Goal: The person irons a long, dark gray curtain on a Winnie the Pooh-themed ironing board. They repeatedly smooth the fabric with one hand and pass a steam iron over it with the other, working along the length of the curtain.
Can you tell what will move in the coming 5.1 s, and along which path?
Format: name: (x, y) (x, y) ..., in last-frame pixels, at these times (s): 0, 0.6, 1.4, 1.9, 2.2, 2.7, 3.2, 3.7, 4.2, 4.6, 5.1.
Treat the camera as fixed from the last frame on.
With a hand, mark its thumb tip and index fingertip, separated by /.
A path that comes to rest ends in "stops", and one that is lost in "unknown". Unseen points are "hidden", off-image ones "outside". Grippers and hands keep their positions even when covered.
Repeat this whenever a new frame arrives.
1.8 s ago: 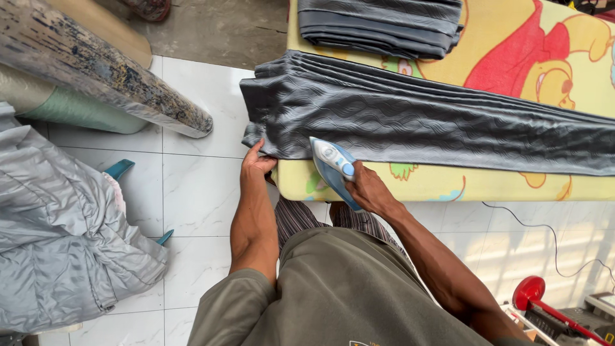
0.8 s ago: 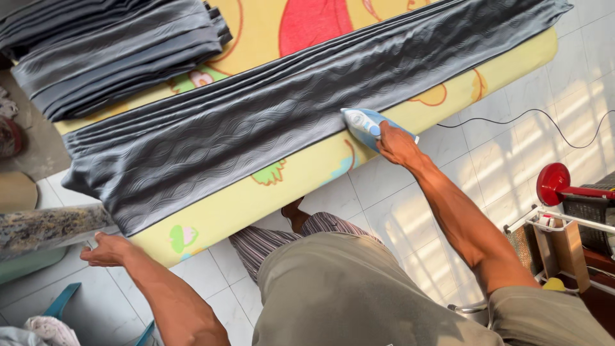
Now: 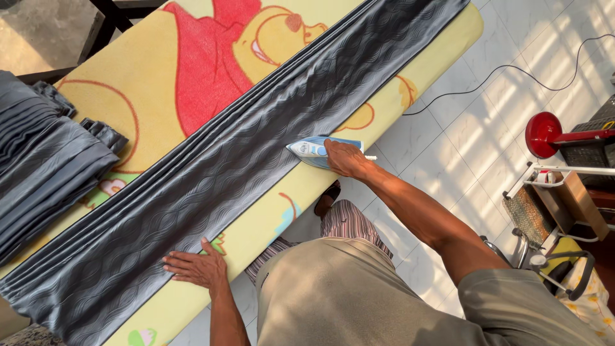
blue and white steam iron: (324, 152) (438, 81) outside outside outside outside outside stops
long dark gray curtain: (240, 165) (240, 165) (240, 165) (240, 165) (240, 165) (240, 165) (366, 56) (342, 76) (338, 77) (346, 73) (346, 76)
left hand: (203, 239)/(169, 254) (278, 187)/(250, 196) (401, 96)/(377, 95) (456, 117)/(437, 128) (481, 150)/(471, 165) (453, 130)/(442, 138) (372, 33)/(359, 23) (351, 61)/(337, 51) (350, 55)/(332, 52) (356, 75)/(352, 70) (363, 111)/(361, 109)
right hand: (331, 156)/(333, 152) (434, 82)/(435, 80) (538, 0)/outside outside outside outside outside outside outside outside outside

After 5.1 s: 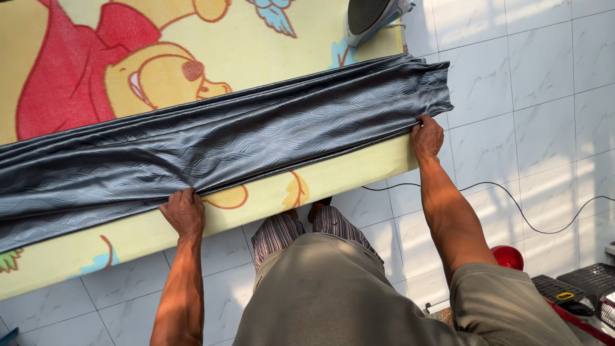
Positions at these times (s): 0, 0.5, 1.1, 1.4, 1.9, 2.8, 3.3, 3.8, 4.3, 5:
blue and white steam iron: (375, 17) (375, 17) (375, 17) (375, 17) (375, 17) (501, 9) (441, 131) (368, 133) (402, 126) (458, 163)
long dark gray curtain: (173, 159) (197, 155) (171, 162) (154, 164) (150, 153) (172, 152) (170, 159) (167, 158) (169, 159) (183, 160)
left hand: (194, 195)/(193, 192) (203, 201)/(198, 196) (202, 191)/(194, 201) (202, 188)/(197, 196) (189, 186)/(190, 188) (186, 194)/(187, 196) (189, 194)/(189, 196) (190, 196)/(190, 198) (187, 198)/(187, 200) (328, 156)/(326, 145)
right hand: (419, 124)/(419, 118) (423, 121)/(423, 119) (417, 127)/(433, 118) (356, 154)/(358, 138) (397, 69)/(420, 45) (509, 21)/(528, 1) (446, 134)/(450, 119) (366, 141)/(368, 130) (402, 136)/(401, 124) (457, 169)/(472, 161)

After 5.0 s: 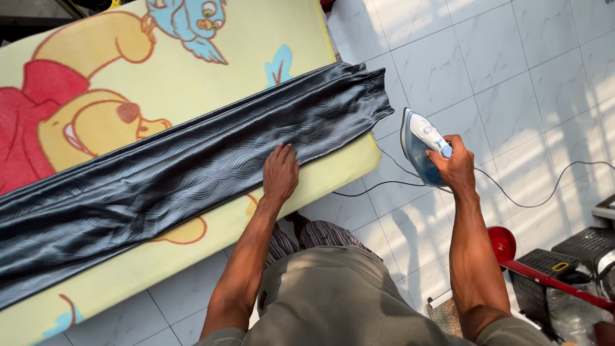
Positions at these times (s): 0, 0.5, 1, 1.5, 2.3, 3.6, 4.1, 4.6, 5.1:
blue and white steam iron: (426, 147) (405, 201) (399, 212) (397, 205) (344, 139) (340, 144) (323, 161) (403, 187) (380, 136)
long dark gray curtain: (139, 192) (150, 142) (196, 124) (199, 129) (155, 199) stops
left hand: (295, 163)/(291, 152) (359, 134)/(356, 114) (368, 103)/(363, 98) (371, 123)/(369, 114) (290, 190)/(278, 164) (270, 205)/(253, 192) (206, 213)/(198, 218) (214, 209)/(194, 215) (224, 211)/(194, 224)
right hand: (426, 153)/(439, 143) (402, 208)/(416, 205) (395, 218)/(406, 215) (394, 214)/(403, 210) (344, 157)/(341, 145) (345, 152)/(341, 141) (327, 165)/(322, 154) (408, 184)/(410, 169) (381, 139)/(381, 127)

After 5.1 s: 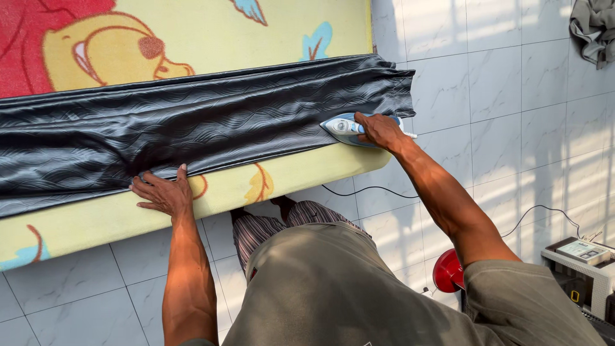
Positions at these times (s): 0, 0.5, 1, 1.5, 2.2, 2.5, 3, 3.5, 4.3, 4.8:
blue and white steam iron: (359, 130) (430, 137) (339, 137) (285, 142) (287, 144) (268, 149) (335, 137) (323, 139) (192, 157) (181, 150)
long dark gray curtain: (125, 136) (125, 136) (125, 136) (125, 136) (125, 136) (125, 136) (125, 136) (113, 137) (85, 132) (80, 131)
left hand: (185, 166)/(148, 172) (188, 166)/(152, 171) (186, 165)/(151, 168) (181, 163)/(146, 167) (181, 164)/(146, 168) (181, 164)/(146, 168) (187, 168)/(150, 171) (158, 166)/(135, 172) (45, 163)/(49, 179) (41, 177)/(45, 184)
right hand: (360, 134)/(363, 122) (425, 141)/(434, 131) (343, 143)/(347, 130) (281, 152)/(282, 131) (291, 156)/(297, 137) (278, 155)/(278, 144) (343, 142)/(348, 132) (338, 144)/(340, 134) (205, 161)/(206, 152) (192, 158)/(193, 148)

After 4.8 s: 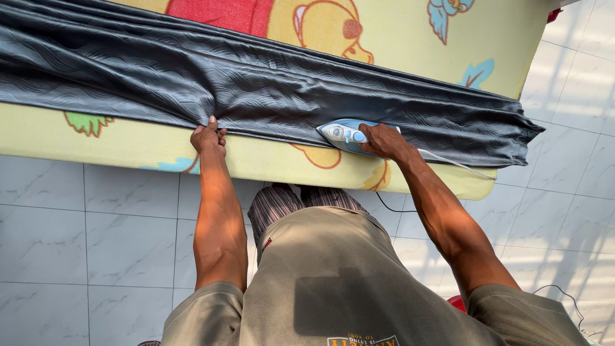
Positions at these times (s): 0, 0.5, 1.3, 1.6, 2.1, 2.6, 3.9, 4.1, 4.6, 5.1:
blue and white steam iron: (356, 136) (350, 139) (394, 139) (387, 146) (363, 138) (332, 139) (283, 124) (280, 124) (267, 123) (308, 135)
long dark gray curtain: (259, 88) (265, 90) (279, 94) (277, 94) (274, 91) (276, 90) (262, 82) (260, 81) (249, 79) (243, 82)
left hand: (213, 117)/(210, 123) (238, 111)/(233, 125) (313, 137)/(307, 144) (312, 138)/(307, 144) (305, 139)/(300, 145) (244, 114)/(238, 121) (215, 113)/(215, 118) (211, 113)/(211, 118) (194, 110)/(192, 117) (163, 98)/(159, 104)
right hand: (364, 147)/(367, 138) (361, 149)/(364, 140) (401, 148)/(406, 140) (395, 153)/(400, 146) (370, 150)/(376, 142) (341, 146)/(344, 138) (291, 131)/(294, 122) (291, 132)/(294, 125) (273, 134)/(276, 124) (315, 154)/(321, 145)

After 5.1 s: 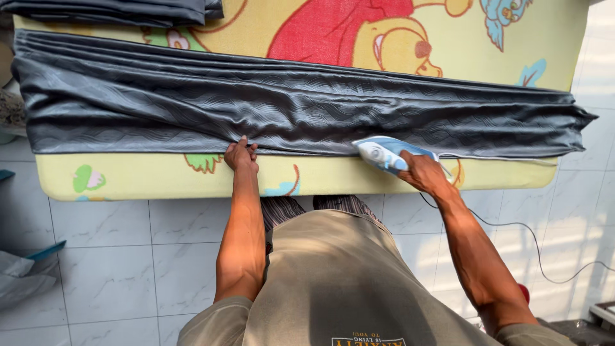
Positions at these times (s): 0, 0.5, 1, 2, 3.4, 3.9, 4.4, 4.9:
blue and white steam iron: (394, 157) (393, 303) (367, 140) (330, 141) (323, 214) (311, 206) (307, 199) (314, 204)
long dark gray curtain: (303, 109) (311, 101) (305, 103) (312, 105) (258, 97) (230, 98) (272, 102) (272, 104)
left hand: (245, 136)/(241, 142) (251, 131)/(247, 136) (247, 134)/(242, 140) (158, 103)/(146, 114) (17, 77)/(15, 62) outside (15, 122)/(31, 135) outside
right hand: (403, 173)/(407, 164) (395, 311)/(402, 309) (378, 152)/(382, 146) (340, 149)/(341, 143) (326, 227)/(336, 226) (313, 217)/(323, 216) (310, 211)/(320, 210) (317, 219)/(325, 215)

